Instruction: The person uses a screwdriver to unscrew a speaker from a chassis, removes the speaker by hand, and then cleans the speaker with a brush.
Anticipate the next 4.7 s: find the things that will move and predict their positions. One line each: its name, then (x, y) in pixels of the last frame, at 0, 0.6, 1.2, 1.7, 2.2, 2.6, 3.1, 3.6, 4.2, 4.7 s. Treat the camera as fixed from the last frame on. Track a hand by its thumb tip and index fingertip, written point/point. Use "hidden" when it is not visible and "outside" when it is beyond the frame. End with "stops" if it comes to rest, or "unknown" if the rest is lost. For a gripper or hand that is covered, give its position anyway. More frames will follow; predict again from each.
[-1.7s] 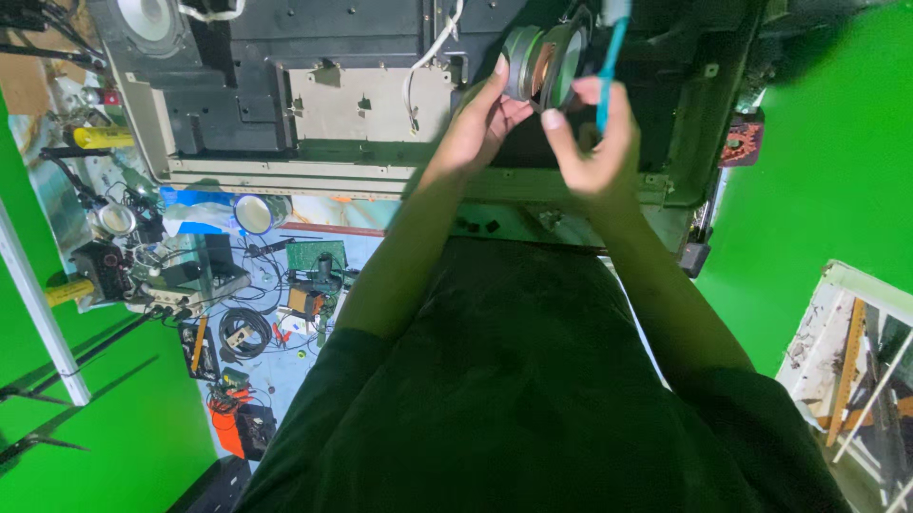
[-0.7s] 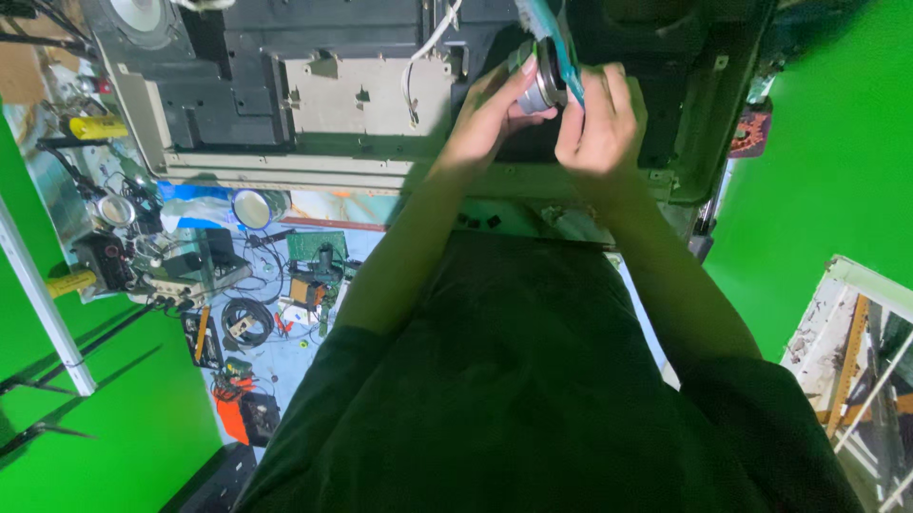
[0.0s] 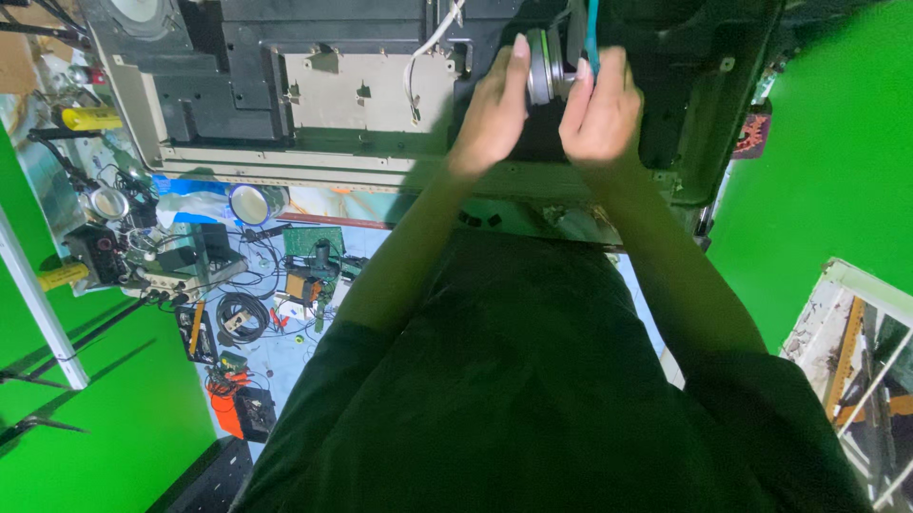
round speaker driver: (552, 67) (547, 70) (561, 70) (546, 49) (543, 46) (523, 47) (515, 56) (540, 63) (539, 63) (544, 70)
teal toothbrush: (592, 36) (582, 36) (612, 54) (561, 63) (546, 82) (545, 94) (550, 69) (583, 49) (585, 46) (589, 85)
left hand: (513, 46)/(531, 60) (525, 73)/(511, 52) (556, 79)/(536, 46) (552, 86)/(516, 24) (550, 83)/(503, 15) (530, 87)/(476, 25) (525, 96)/(496, 50) (541, 101)/(549, 83) (508, 103)/(510, 75) (517, 78)/(521, 60)
right hand: (581, 65)/(587, 64) (575, 49)/(588, 71) (596, 79)/(594, 93) (593, 120)/(588, 81) (582, 123)/(571, 82) (579, 112)/(572, 83) (588, 100)/(579, 71) (571, 84)/(582, 58) (589, 93)/(590, 59) (605, 143)/(604, 101)

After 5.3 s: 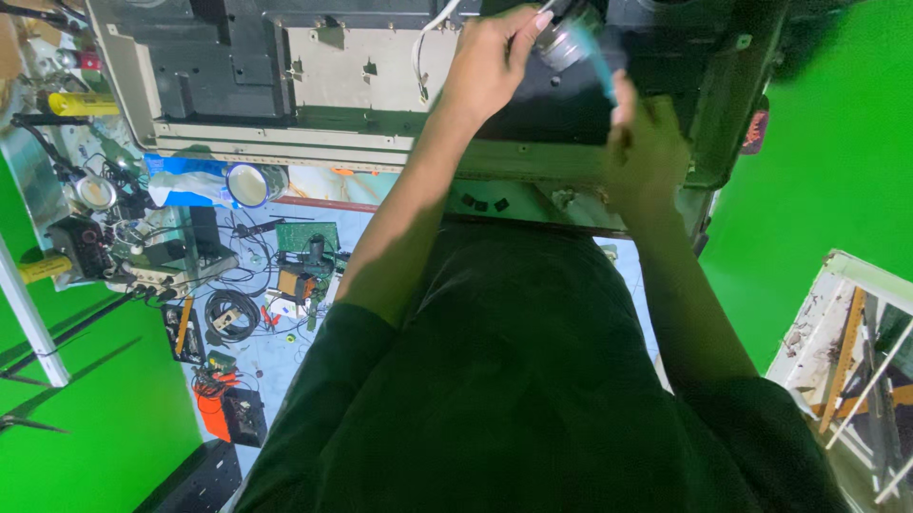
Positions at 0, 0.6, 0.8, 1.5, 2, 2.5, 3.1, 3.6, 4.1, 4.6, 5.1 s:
round speaker driver: (565, 33) (564, 26) (551, 13) (521, 6) (526, 14) (532, 18) (529, 14) (530, 14) (528, 17) (527, 17) (553, 10)
teal toothbrush: (601, 67) (588, 65) (567, 81) (548, 52) (605, 43) (572, 54) (579, 60) (572, 61) (576, 59) (594, 64) (617, 85)
left hand: (542, 17)/(543, 16) (526, 5)/(519, 5) outside outside (473, 4)/outside outside (482, 0)/outside outside (482, 1)/outside (477, 9)/(492, 1) (500, 4)/(514, 14)
right hand: (607, 124)/(600, 87) (613, 128)/(601, 89) (606, 127)/(592, 89) (588, 113)/(588, 66) (613, 107)/(623, 60) (597, 120)/(590, 71) (607, 98)/(600, 66) (600, 103)/(588, 67) (598, 110)/(587, 74) (613, 115)/(600, 77) (639, 119)/(628, 88)

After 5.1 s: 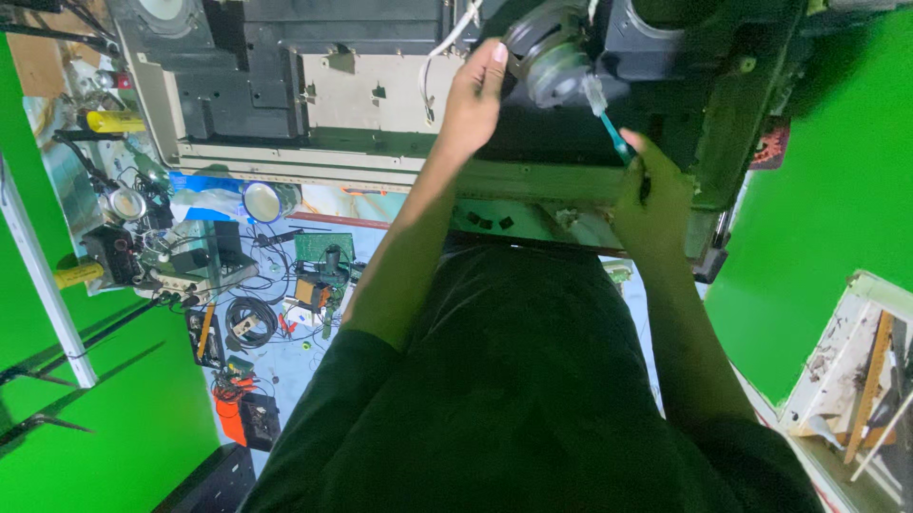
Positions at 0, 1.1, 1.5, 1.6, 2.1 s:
teal toothbrush: (612, 130) (581, 116) (573, 129) (581, 118) (570, 118)
right hand: (635, 162)/(624, 133) (599, 178)/(591, 138) (595, 176)/(589, 141) (596, 177)/(589, 139) (596, 169)/(586, 137)

